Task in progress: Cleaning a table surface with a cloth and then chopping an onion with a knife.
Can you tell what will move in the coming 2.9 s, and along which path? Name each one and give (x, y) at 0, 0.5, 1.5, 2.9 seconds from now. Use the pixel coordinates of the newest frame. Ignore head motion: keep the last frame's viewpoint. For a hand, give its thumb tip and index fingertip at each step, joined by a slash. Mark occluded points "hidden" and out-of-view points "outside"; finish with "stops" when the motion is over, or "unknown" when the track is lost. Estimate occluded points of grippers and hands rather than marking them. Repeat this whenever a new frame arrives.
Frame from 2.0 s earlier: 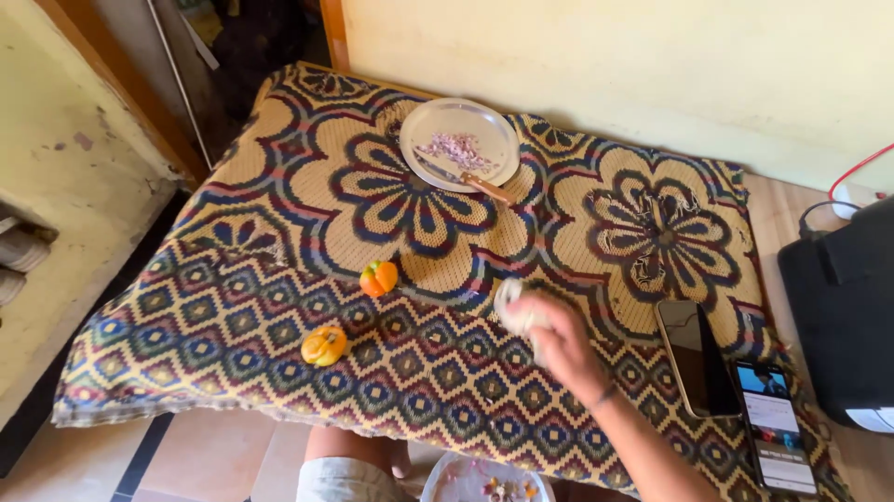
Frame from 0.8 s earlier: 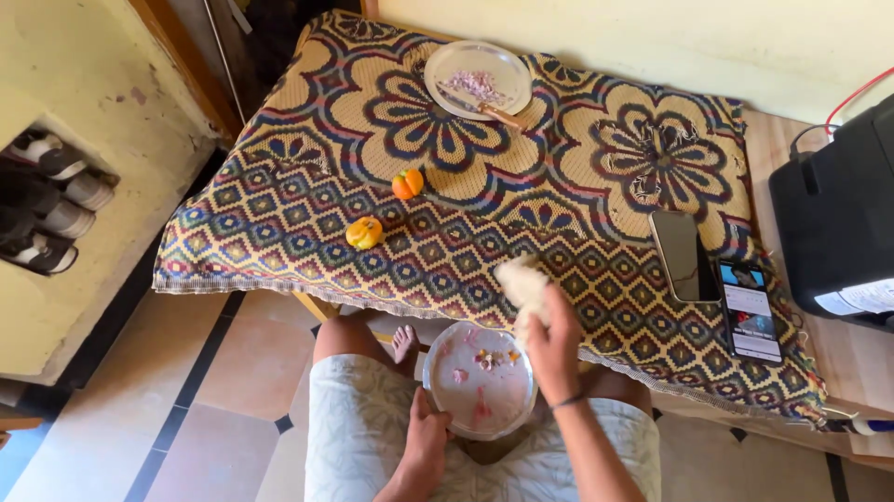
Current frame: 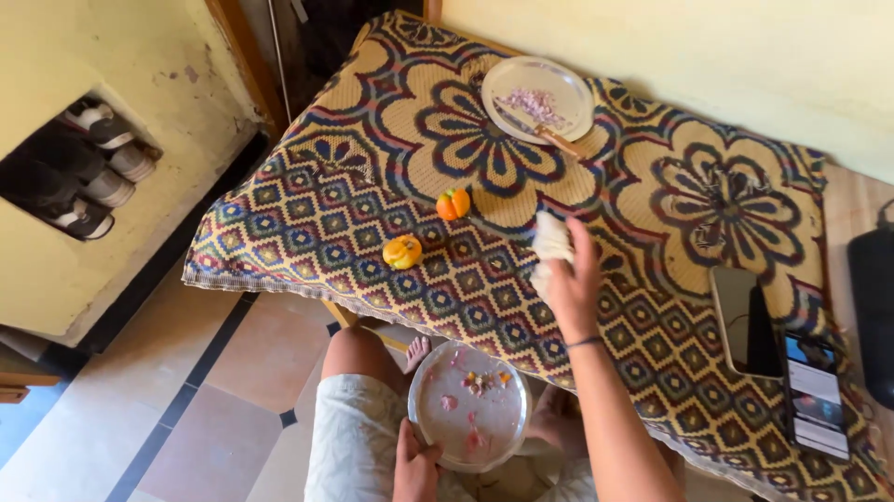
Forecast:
off-white cleaning cloth: (550, 248) (482, 236) (582, 384) (558, 192)
small plate with vegetable scraps: (469, 404) (471, 406) (489, 419) hidden
left hand: (439, 446)/(426, 414) (440, 445)/(421, 415) (453, 453)/(448, 424) unknown
right hand: (560, 253)/(580, 221) (493, 250)/(474, 234) (592, 413)/(609, 374) (565, 196)/(577, 170)

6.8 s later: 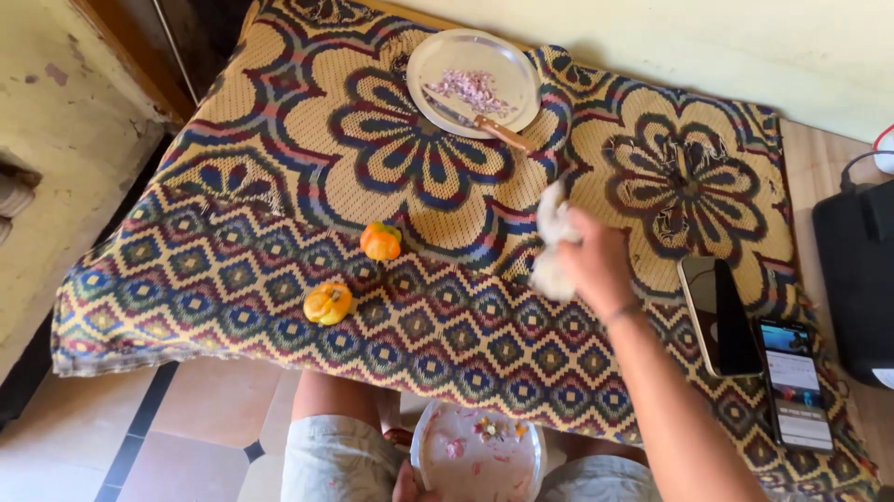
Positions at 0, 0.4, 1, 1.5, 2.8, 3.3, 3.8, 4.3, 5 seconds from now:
off-white cleaning cloth: (555, 244) (509, 307) (511, 394) (545, 436) (499, 361) (457, 274) (425, 225) (453, 424) (597, 401)
small plate with vegetable scraps: hidden (478, 471) (462, 474) (452, 469) (468, 458) (472, 460) (467, 464) (440, 477) (444, 458)
right hand: (559, 244)/(556, 221) (520, 313)/(518, 293) (529, 406)/(521, 381) (549, 446)/(556, 416) (479, 381)/(497, 360) (462, 278)/(463, 239) (451, 239)/(430, 213) (490, 444)/(469, 425) (597, 425)/(616, 389)

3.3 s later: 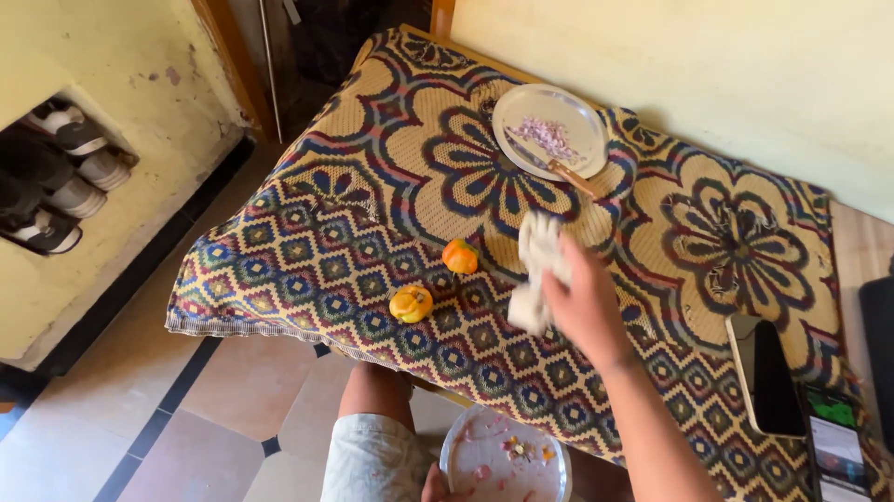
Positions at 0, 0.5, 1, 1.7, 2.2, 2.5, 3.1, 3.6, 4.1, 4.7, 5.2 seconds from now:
off-white cleaning cloth: (538, 268) (509, 225) (524, 395) (656, 395) (632, 232) (620, 349) (615, 391) (549, 381) (578, 195) (529, 322) (581, 424)
small plate with vegetable scraps: (506, 460) (500, 463) (486, 460) (487, 447) (486, 459) (490, 459) (497, 456) (497, 454) (502, 455) (506, 445) (499, 453)
left hand: (461, 485)/(454, 439) (458, 486)/(452, 442) (463, 480)/(460, 442) (448, 469)/(445, 445) (449, 475)/(446, 435) (452, 477)/(449, 435) (458, 476)/(458, 444) (457, 473)/(456, 447) (462, 472)/(451, 437) stops
right hand: (542, 271)/(547, 238) (530, 240)/(516, 214) (556, 419)/(539, 397) (654, 416)/(676, 385) (641, 243)/(637, 220) (626, 324)/(605, 308) (624, 403)/(612, 376) (554, 395)/(546, 385) (586, 205)/(594, 175) (545, 328)/(538, 314) (597, 430)/(596, 405)

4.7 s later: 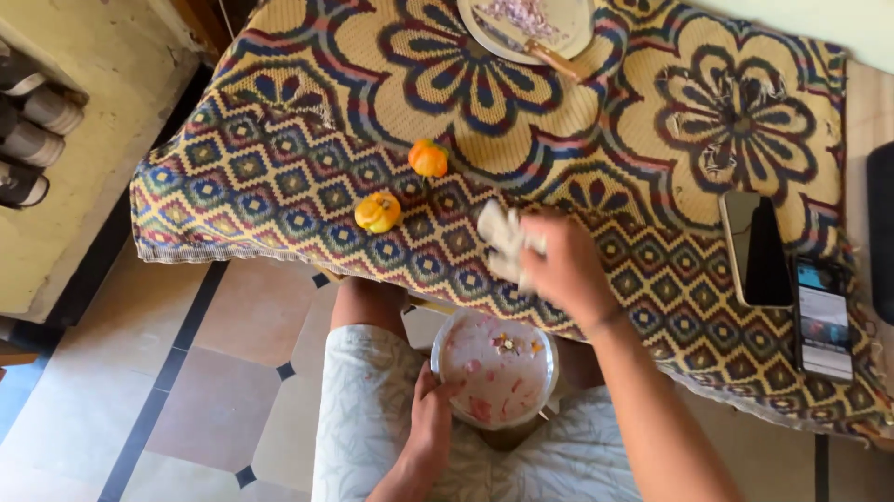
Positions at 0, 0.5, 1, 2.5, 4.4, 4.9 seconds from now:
off-white cleaning cloth: (504, 243) (561, 339) (718, 354) (600, 322) (610, 207) (692, 101)
right hand: (522, 248)/(513, 234) (577, 344)/(577, 320) (717, 359)/(737, 345) (606, 341)/(616, 315) (617, 215)/(619, 194) (714, 90)/(729, 69)

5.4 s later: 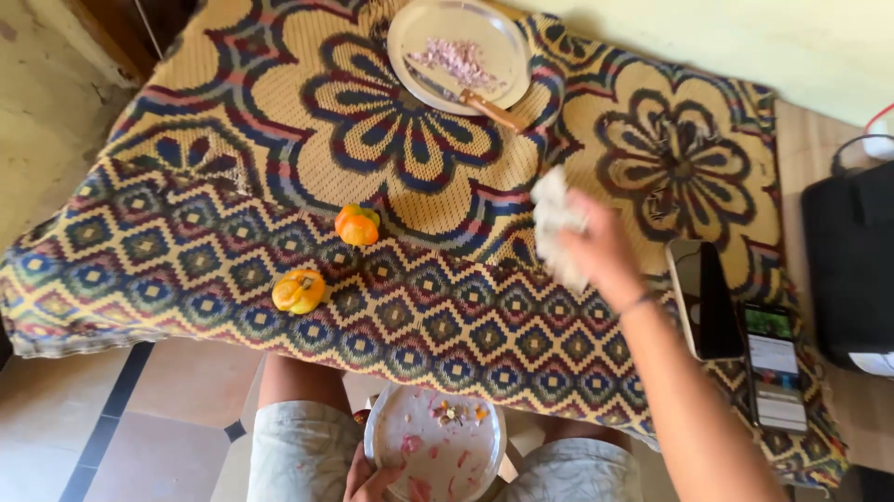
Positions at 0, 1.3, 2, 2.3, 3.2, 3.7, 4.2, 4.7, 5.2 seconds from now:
off-white cleaning cloth: (556, 226) (474, 360) (439, 341) (553, 416) (560, 393) (561, 393) (566, 395) (599, 302) (599, 302)
small plate with vegetable scraps: (434, 442) (443, 458) hidden hidden (598, 195) stops
steel plate with chopped onion: (460, 54) (460, 54) (460, 54) (460, 54) (460, 54) (460, 54) (460, 54) (460, 54) (437, 81)
wooden-handled knife: (465, 96) (465, 96) (465, 96) (465, 96) (465, 96) (465, 96) (465, 96) (465, 96) (446, 121)
left hand: (406, 477)/(386, 464) (404, 484)/(402, 448) unknown
right hand: (544, 230)/(545, 206) (483, 364)/(468, 350) (457, 353)/(448, 343) (554, 412)/(557, 379) (579, 401)/(582, 397) (581, 398)/(583, 389) (589, 396)/(587, 378) (542, 265)/(566, 220) (473, 153)/(479, 130)

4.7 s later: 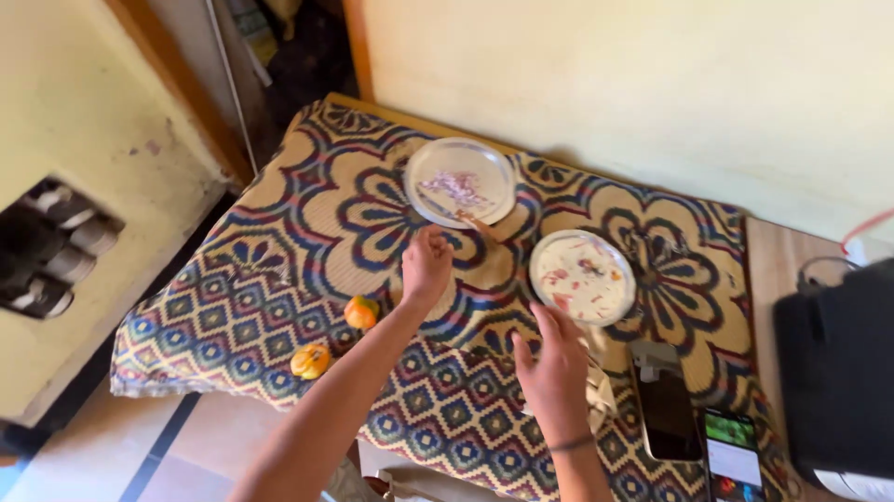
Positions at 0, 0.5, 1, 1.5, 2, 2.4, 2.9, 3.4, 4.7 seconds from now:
steel plate with chopped onion: (460, 183) (462, 182) (467, 194) (457, 275) (450, 343) (463, 351) stops
wooden-handled knife: (462, 216) (463, 215) (480, 221) (481, 343) (476, 396) (478, 407) (509, 416) (482, 441) (425, 415)
left hand: (451, 247)/(442, 232) (427, 206)/(416, 208) (435, 215)/(428, 216) (401, 309)/(396, 303) (394, 373)/(391, 366) (418, 405)/(414, 371) (423, 341)/(445, 341) (404, 396)/(405, 375) (380, 375)/(373, 352)
right hand: (519, 337)/(539, 302) (484, 239)/(490, 222) (511, 243)/(509, 233) (510, 382)/(516, 367) (493, 441)/(494, 437) (498, 442)/(501, 434) (536, 449)/(547, 436) (522, 481)/(522, 456) (437, 449)/(445, 453)

